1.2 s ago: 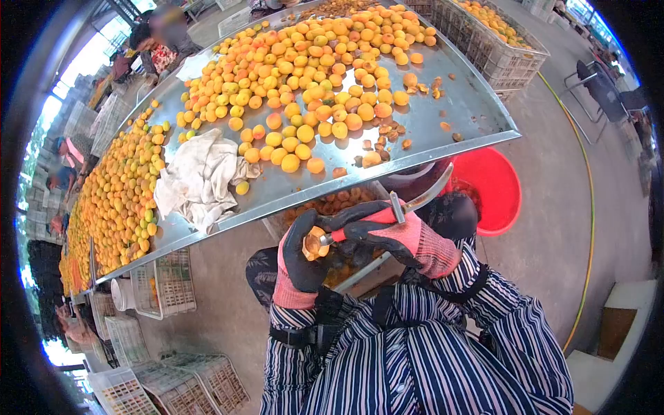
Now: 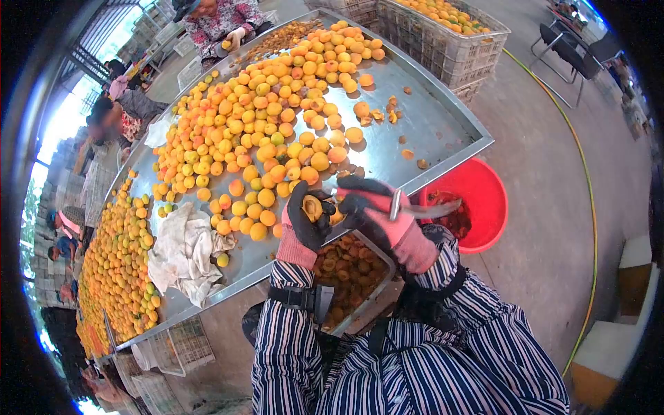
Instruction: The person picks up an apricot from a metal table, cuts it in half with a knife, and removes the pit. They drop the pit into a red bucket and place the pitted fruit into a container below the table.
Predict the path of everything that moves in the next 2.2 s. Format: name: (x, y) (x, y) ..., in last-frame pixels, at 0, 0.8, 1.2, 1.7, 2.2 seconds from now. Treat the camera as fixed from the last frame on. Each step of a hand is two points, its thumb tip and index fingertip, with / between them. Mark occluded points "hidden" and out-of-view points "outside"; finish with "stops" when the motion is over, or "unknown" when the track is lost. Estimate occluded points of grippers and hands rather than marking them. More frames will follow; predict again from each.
red-handled curved knife: (396, 205) (348, 180) (309, 201) (301, 220) (286, 337)
whole orange apricot: (336, 215) (336, 215) (313, 244) (278, 287) (257, 313)
left hand: (302, 193)/(317, 190) (335, 278)/(325, 271) (309, 278)/(314, 271) (248, 298)/(265, 271) (227, 334)/(240, 300)
right hand: (355, 215)/(344, 191) (353, 187)/(358, 178) (319, 215)/(326, 197) (306, 258)/(304, 230) (313, 354)/(290, 335)

